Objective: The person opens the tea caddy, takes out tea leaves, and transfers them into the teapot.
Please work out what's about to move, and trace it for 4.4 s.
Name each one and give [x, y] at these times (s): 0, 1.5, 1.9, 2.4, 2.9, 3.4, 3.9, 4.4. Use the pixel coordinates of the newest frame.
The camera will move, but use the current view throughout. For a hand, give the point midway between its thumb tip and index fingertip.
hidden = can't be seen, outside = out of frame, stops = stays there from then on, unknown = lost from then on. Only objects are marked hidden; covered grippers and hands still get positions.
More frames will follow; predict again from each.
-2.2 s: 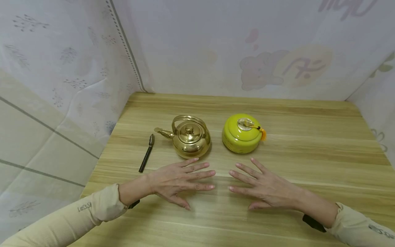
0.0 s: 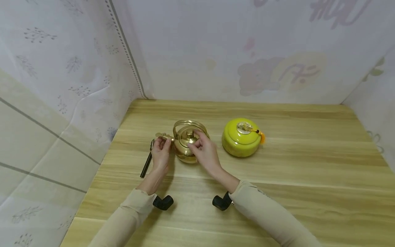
gold teapot lid: [189, 137] [188, 137] [188, 137] [187, 145] [200, 173] [204, 181] [204, 182] [212, 182]
left hand: [162, 137] [163, 137] [162, 137] [162, 137] [163, 137] [163, 137] [163, 137] [153, 140]
right hand: [184, 137] [184, 132] [184, 132] [183, 143] [195, 173] [198, 181] [198, 181] [211, 169]

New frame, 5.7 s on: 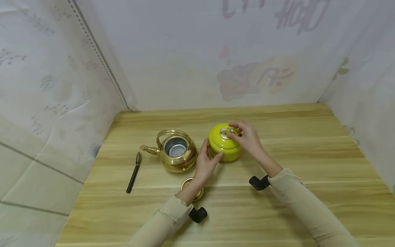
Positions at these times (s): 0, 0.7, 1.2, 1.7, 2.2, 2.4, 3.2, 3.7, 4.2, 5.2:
yellow tea caddy lid with tassel: [225, 136] [225, 136] [225, 136] [225, 136] [225, 136] [225, 135] [228, 127] [253, 141] [265, 150] [265, 152]
right hand: [224, 130] [222, 133] [222, 132] [222, 132] [222, 132] [222, 132] [228, 123] [254, 138] [264, 149] [264, 149]

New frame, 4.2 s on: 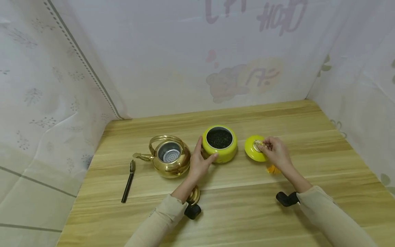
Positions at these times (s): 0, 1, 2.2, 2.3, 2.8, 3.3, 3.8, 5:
left hand: [204, 145] [204, 145] [190, 172] [183, 175] [134, 181] [117, 186] [119, 190] [113, 191]
right hand: [257, 148] [257, 147] [230, 136] [227, 136] [223, 138] stops

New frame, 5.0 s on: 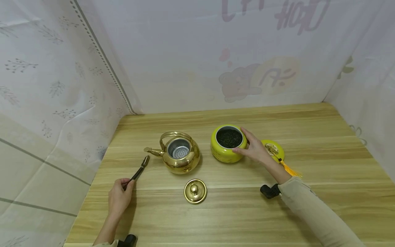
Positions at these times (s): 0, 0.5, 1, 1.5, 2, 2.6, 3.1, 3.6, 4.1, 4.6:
dark tea scoop: [136, 174] [130, 176] [130, 171] [168, 159] [212, 143] [221, 135] [221, 134] [222, 134] [222, 136] [222, 137]
left hand: [124, 182] [115, 180] [112, 175] [146, 160] [196, 140] [213, 133] [214, 133] [216, 133] [216, 137] [216, 137]

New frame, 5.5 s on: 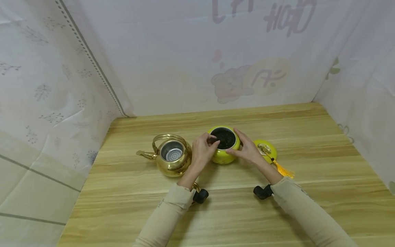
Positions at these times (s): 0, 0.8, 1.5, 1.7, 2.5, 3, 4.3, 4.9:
dark tea scoop: [217, 141] [217, 141] [218, 140] [217, 141] [214, 143] [210, 144] [152, 161] [149, 160]
scoopful of dark tea leaves: hidden hidden hidden hidden [226, 138] [225, 138] [172, 149] [168, 150]
left hand: [213, 140] [213, 141] [215, 140] [213, 141] [205, 144] [199, 147] [135, 168] [133, 165]
right hand: [226, 140] [226, 140] [226, 140] [226, 140] [226, 140] [227, 140] [187, 149] [179, 151]

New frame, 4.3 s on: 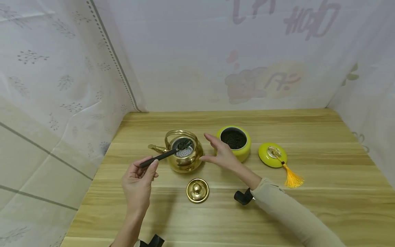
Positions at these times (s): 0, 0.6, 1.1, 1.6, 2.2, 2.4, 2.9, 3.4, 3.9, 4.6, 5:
dark tea scoop: [165, 155] [162, 154] [162, 154] [164, 151] [165, 151] [165, 151] [168, 149] [168, 147] [163, 147] [185, 146] [214, 143]
left hand: [149, 160] [146, 158] [147, 156] [149, 152] [150, 151] [150, 150] [153, 148] [155, 143] [148, 145] [169, 147] [200, 143]
right hand: [198, 147] [190, 148] [187, 148] [188, 148] [189, 148] [189, 148] [188, 149] [188, 149] [188, 149] [231, 136] [243, 140]

